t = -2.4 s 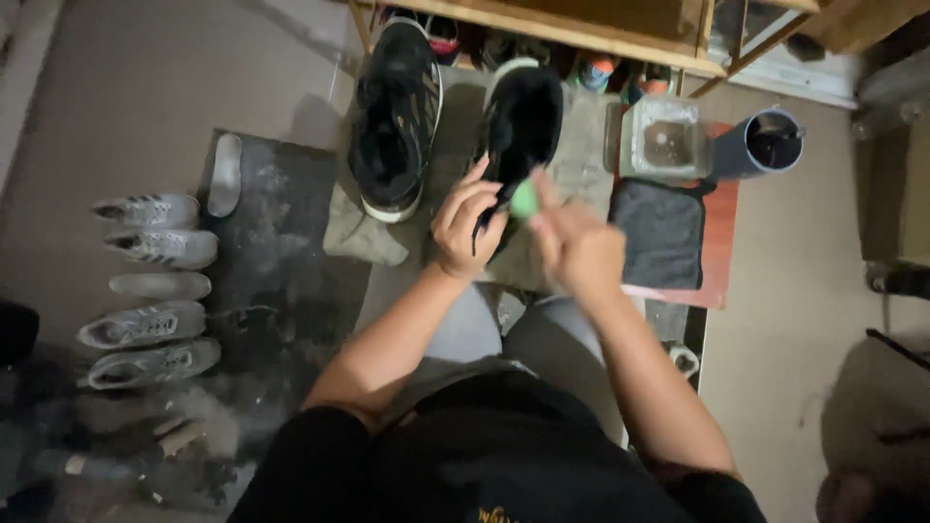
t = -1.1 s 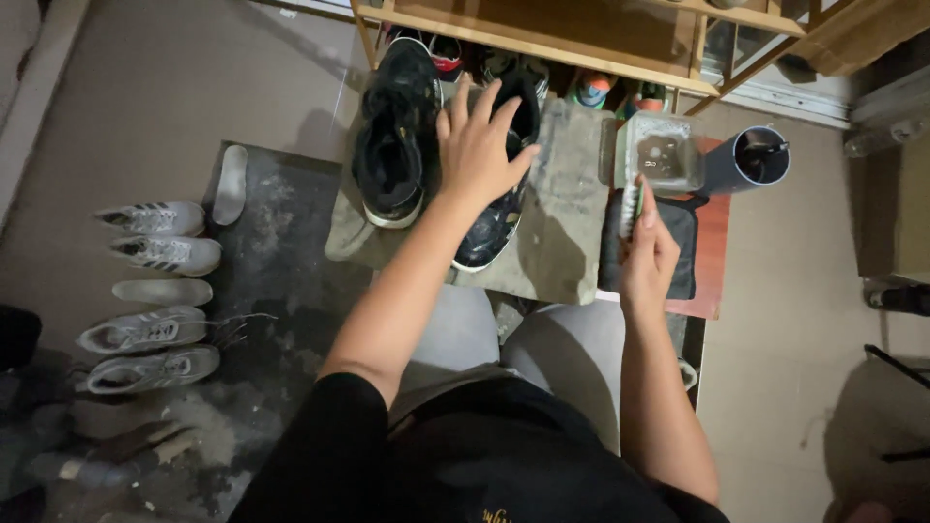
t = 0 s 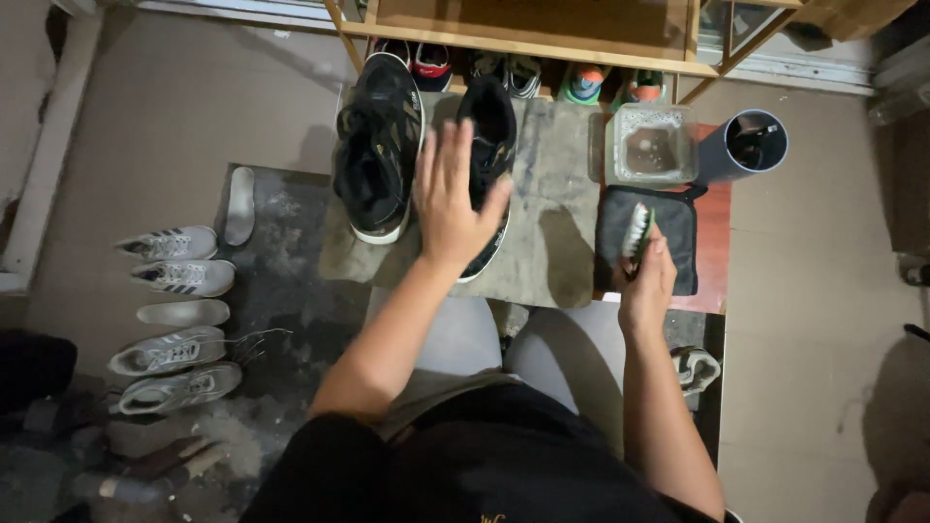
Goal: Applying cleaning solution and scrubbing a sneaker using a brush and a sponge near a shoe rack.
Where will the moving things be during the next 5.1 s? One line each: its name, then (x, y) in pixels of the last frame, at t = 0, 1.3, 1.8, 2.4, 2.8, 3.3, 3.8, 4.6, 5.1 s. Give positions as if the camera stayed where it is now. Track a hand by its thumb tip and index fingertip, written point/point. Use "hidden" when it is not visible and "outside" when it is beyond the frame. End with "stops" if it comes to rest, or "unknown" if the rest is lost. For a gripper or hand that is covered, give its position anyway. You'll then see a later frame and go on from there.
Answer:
black and gold sneaker with orange sole: (488, 171) (517, 177) (544, 98) (505, 109) (519, 113) (538, 111) (526, 107) (520, 106) (528, 107)
green scrub brush: (639, 235) (634, 155) (587, 215) (675, 192) (668, 139) (651, 136) (648, 149) (654, 157) (646, 160)
left hand: (508, 178)/(466, 123) (478, 204)/(473, 165) (501, 173)/(503, 175) (462, 168)/(508, 164) (473, 172)/(514, 166) (486, 174)/(513, 168) (477, 170)/(519, 166) (473, 165)/(520, 165) (497, 183)/(512, 159)
right hand: (664, 238)/(646, 211) (614, 169)/(630, 169) (558, 216)/(570, 213) (663, 217)/(682, 194) (672, 173)/(682, 156) (655, 179)/(663, 151) (653, 187)/(655, 176) (655, 197)/(659, 183) (649, 194)/(656, 176)

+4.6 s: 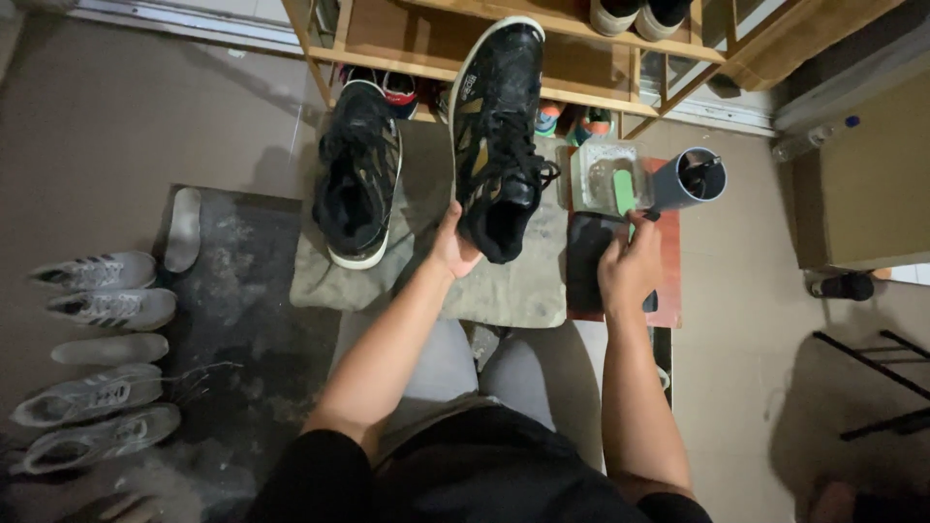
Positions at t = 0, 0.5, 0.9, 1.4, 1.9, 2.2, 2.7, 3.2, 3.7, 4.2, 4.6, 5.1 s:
black and gold sneaker with orange sole: (497, 141) (508, 143) (492, 136) (500, 132) (519, 145) (522, 149) (503, 136) (509, 144) (518, 145) (495, 136) (483, 134) (473, 141)
green scrub brush: (625, 193) (618, 196) (584, 217) (546, 231) (549, 226) (554, 222) (532, 238) (543, 222) (527, 259) (535, 236) (514, 243) (539, 244)
left hand: (452, 196)/(496, 197) (478, 215)/(491, 191) (484, 206)/(478, 185) (489, 206)/(468, 187) (516, 213)/(491, 188) (518, 216)/(491, 192) (486, 191)/(463, 182) (495, 197)/(466, 192) (494, 214)/(469, 189) (484, 202)/(457, 174) (466, 195)/(445, 185) (460, 188)/(471, 193)
right hand: (627, 230)/(631, 217) (622, 226)/(627, 210) (606, 234)/(597, 222) (559, 250)/(562, 230) (563, 238)/(572, 236) (568, 230)/(576, 234) (553, 260)/(561, 249) (559, 239)/(568, 234) (550, 276)/(555, 272) (554, 256)/(555, 247) (528, 269)/(529, 249) (564, 263)/(566, 239)

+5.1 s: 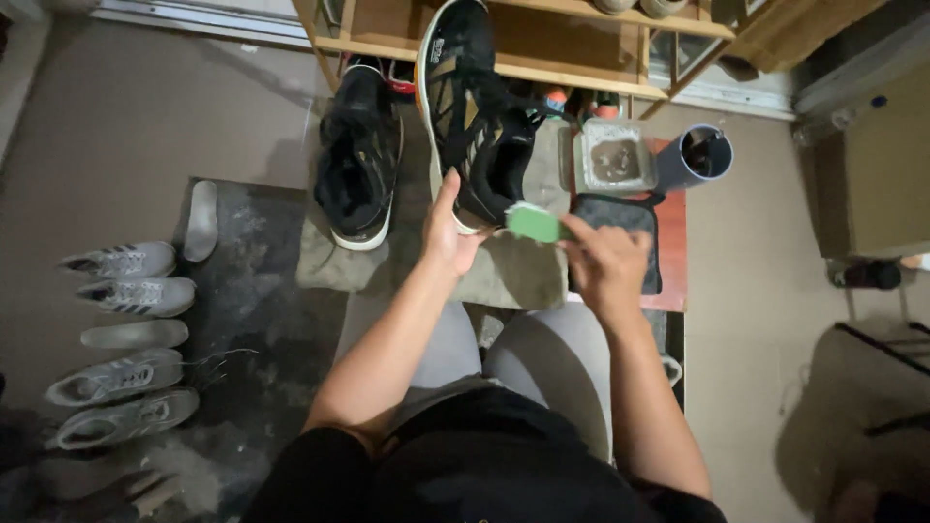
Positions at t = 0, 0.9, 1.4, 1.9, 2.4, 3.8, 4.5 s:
black and gold sneaker with orange sole: (471, 122) (456, 132) (439, 164) (450, 178) (468, 188) (453, 172) (468, 170)
green scrub brush: (536, 224) (546, 226) (599, 197) (583, 206) (571, 210) (612, 209) (554, 233)
left hand: (458, 169)/(471, 175) (497, 199)/(494, 185) (527, 230)/(506, 196) (548, 241)/(530, 216) (577, 248)/(558, 220) (552, 245)/(532, 215) (560, 254)/(538, 223)
right hand: (562, 242)/(563, 218) (547, 234)/(590, 243) (600, 197)/(634, 207) (579, 202)/(616, 207) (560, 205)/(608, 217) (609, 211)/(650, 210) (545, 232)/(593, 220)

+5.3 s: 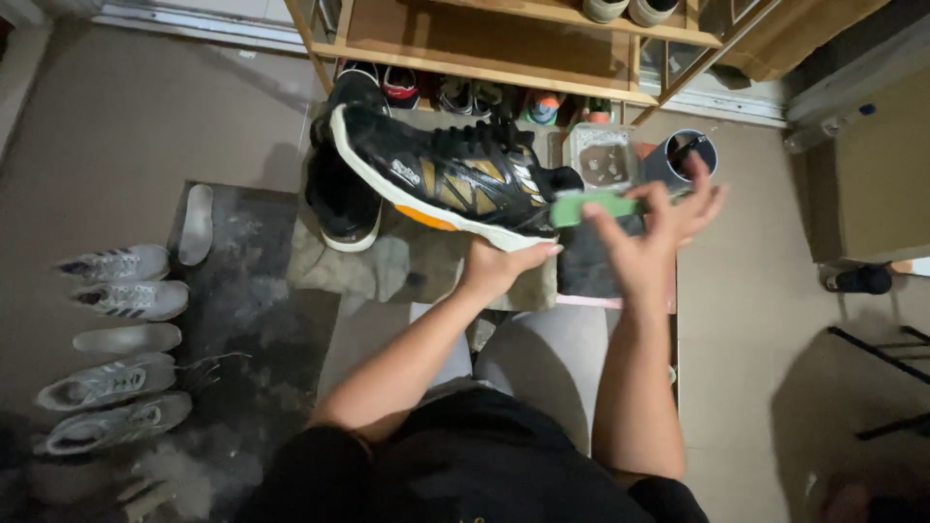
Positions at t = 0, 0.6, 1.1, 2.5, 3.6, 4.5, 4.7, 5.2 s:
black and gold sneaker with orange sole: (450, 177) (456, 188) (447, 192) (502, 168) (516, 181) (529, 206) (528, 208) (527, 196)
green scrub brush: (593, 208) (590, 211) (591, 210) (600, 230) (579, 203) (558, 199) (557, 198) (521, 235)
left hand: (568, 250)/(539, 224) (564, 261)/(540, 240) (559, 255)/(536, 230) (519, 250)/(514, 231) (488, 252)/(505, 204) (506, 275)/(495, 198) (504, 275)/(493, 195) (506, 267)/(496, 190)
right hand: (580, 208)/(629, 203) (587, 209)/(624, 209) (587, 208)/(619, 212) (589, 225)/(636, 218) (576, 199)/(604, 191) (554, 191)/(592, 183) (551, 187)/(594, 184) (507, 236)/(542, 221)

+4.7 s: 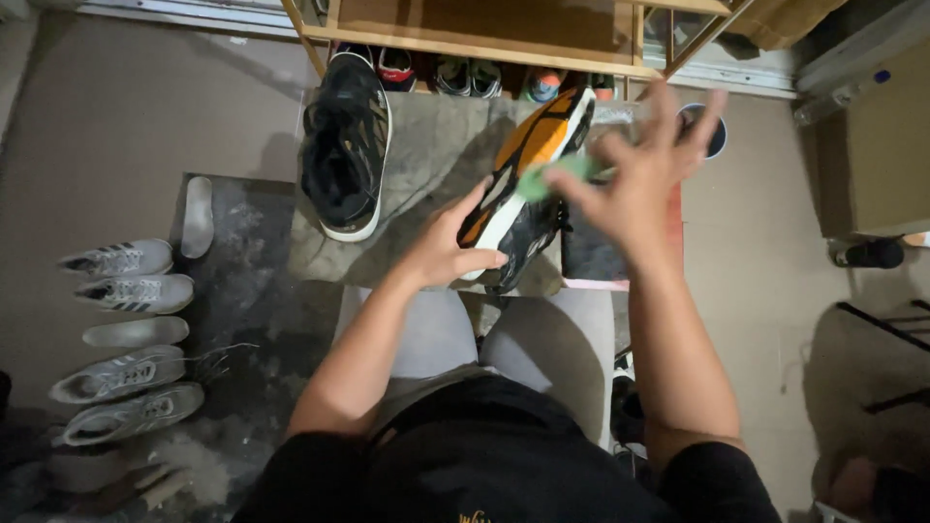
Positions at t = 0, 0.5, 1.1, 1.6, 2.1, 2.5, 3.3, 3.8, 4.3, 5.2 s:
black and gold sneaker with orange sole: (525, 189) (523, 176) (528, 175) (523, 175) (521, 180) (500, 169) (463, 181) (461, 177) (465, 172) (466, 162)
green scrub brush: (554, 177) (517, 218) (514, 219) (541, 185) (552, 174) (597, 151) (493, 209) (455, 209) (467, 204) (499, 178)
left hand: (502, 258)/(489, 176) (503, 251)/(491, 171) (511, 262)/(490, 175) (503, 247)/(481, 158) (500, 248)/(470, 158) (489, 236)/(457, 167) (452, 260)/(419, 181) (459, 231)/(419, 168) (462, 231)/(424, 171) (477, 203)/(418, 148)
right hand: (547, 166)/(592, 162) (503, 219)/(539, 202) (488, 223)/(535, 200) (533, 178)/(570, 173) (549, 163)/(581, 159) (602, 151)/(621, 178) (486, 225)/(488, 186) (467, 216)/(461, 197) (462, 213)/(462, 197) (498, 182)/(491, 162)

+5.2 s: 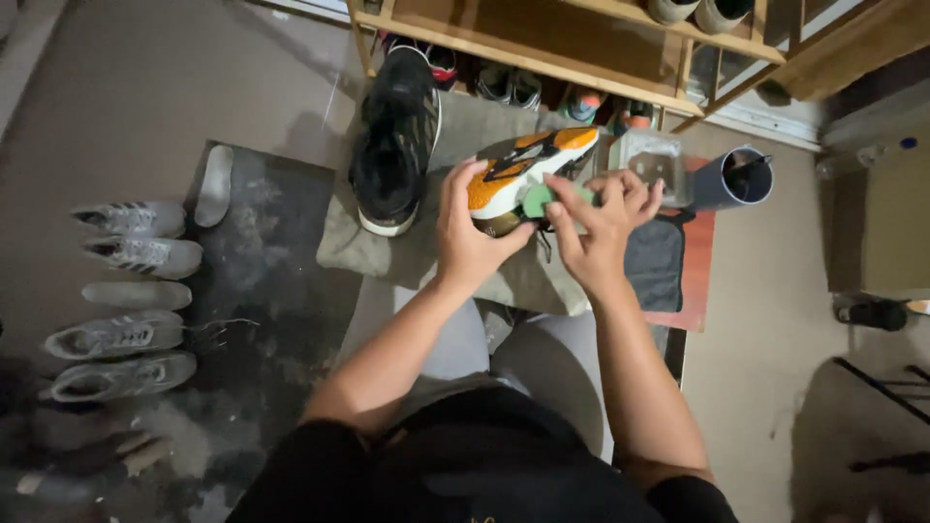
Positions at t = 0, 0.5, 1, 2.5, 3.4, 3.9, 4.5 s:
black and gold sneaker with orange sole: (526, 180) (505, 184) (539, 182) (526, 188) stops
green scrub brush: (552, 199) (652, 203) (620, 200) (656, 162) (651, 166) (657, 170) (660, 175)
left hand: (529, 221)/(482, 160) (508, 211)/(471, 135) (568, 214)/(534, 130) (551, 225)/(506, 136) (551, 226)/(505, 139) stops
right hand: (551, 204)/(546, 182) (644, 220)/(664, 205) (614, 222)/(629, 203) (657, 201)/(666, 188) (659, 209)/(666, 181) (654, 213)/(666, 186) (661, 212)/(668, 194)

